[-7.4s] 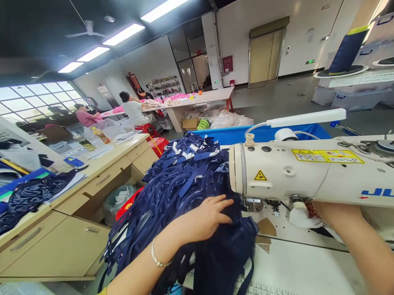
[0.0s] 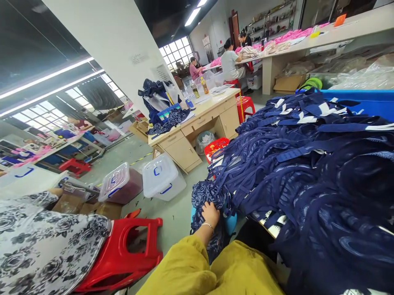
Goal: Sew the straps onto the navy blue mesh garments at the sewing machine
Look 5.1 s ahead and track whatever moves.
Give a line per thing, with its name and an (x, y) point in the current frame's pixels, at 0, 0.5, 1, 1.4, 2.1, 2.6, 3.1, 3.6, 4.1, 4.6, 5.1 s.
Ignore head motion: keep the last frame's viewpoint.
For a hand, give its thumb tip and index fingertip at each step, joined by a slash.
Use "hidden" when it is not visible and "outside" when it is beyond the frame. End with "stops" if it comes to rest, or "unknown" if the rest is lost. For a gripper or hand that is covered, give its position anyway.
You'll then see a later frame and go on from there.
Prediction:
navy blue mesh garment: (345, 231) (345, 231) (316, 223) hidden hidden hidden hidden hidden hidden hidden hidden
navy blue mesh garment: (206, 205) (210, 201) (225, 188) (355, 231) (360, 239) (366, 243) (352, 238) (342, 235) (339, 236) (347, 239) (334, 236)

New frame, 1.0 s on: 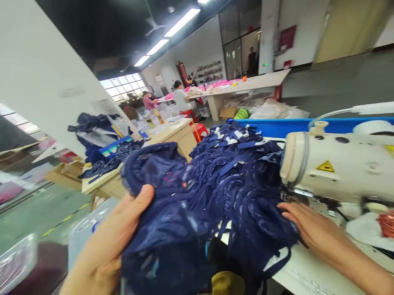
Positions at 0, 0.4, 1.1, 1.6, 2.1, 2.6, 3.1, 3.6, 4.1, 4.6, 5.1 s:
navy blue mesh garment: (163, 215) (267, 214) (273, 219) (277, 220) (272, 221) (267, 221) stops
left hand: (155, 185)/(150, 180) (258, 170)/(257, 167) (274, 183)/(260, 158) (276, 179)/(261, 160) (269, 180)/(271, 166) (274, 196)/(283, 193) (271, 194)/(286, 192) (275, 194)/(289, 196) (272, 192)/(290, 194) (273, 192)/(291, 195) (274, 192)/(288, 196)
right hand: (287, 216)/(277, 208) (277, 219)/(275, 197) (290, 209)/(290, 213) (298, 205)/(287, 194) (299, 208)/(286, 202) (306, 208)/(291, 203) (296, 198)/(291, 196) unknown

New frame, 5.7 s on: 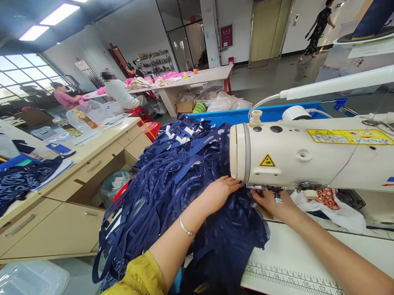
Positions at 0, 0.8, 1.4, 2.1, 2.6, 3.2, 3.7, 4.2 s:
navy blue mesh garment: (229, 225) (230, 225) (230, 224) (229, 210) (229, 210) (229, 207) (225, 213) (224, 220)
left hand: (233, 189)/(243, 189) (233, 189)/(242, 190) (233, 189)/(243, 189) (231, 187)/(245, 187) (232, 188)/(244, 186) (232, 184)/(240, 184) (224, 185)/(229, 185) (231, 185)/(235, 180)
right hand: (260, 196)/(251, 192) (259, 193)/(252, 190) (253, 191)/(255, 194) (252, 188)/(249, 185) (250, 187)/(249, 189) (248, 187)/(246, 189) unknown

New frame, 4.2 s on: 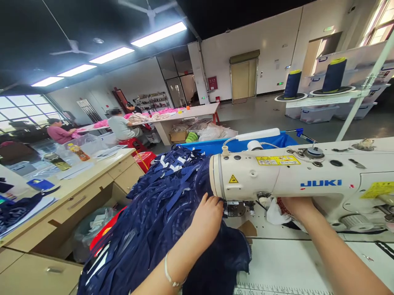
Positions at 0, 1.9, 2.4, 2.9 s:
navy blue mesh garment: (214, 242) (222, 244) (223, 243) (226, 242)
left hand: (218, 206)/(222, 201) (230, 213)/(233, 213) (230, 214)/(233, 211) (228, 213)/(232, 215)

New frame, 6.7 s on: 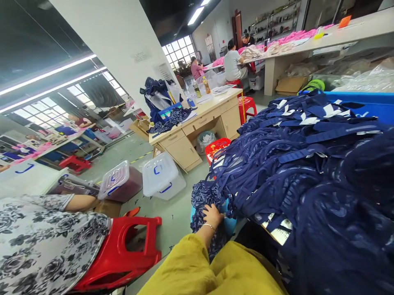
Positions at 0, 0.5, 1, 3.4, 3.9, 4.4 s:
navy blue mesh garment: (348, 229) (348, 229) (321, 221) hidden hidden hidden
navy blue mesh garment: (206, 206) hidden hidden (354, 246) (354, 249) (356, 251)

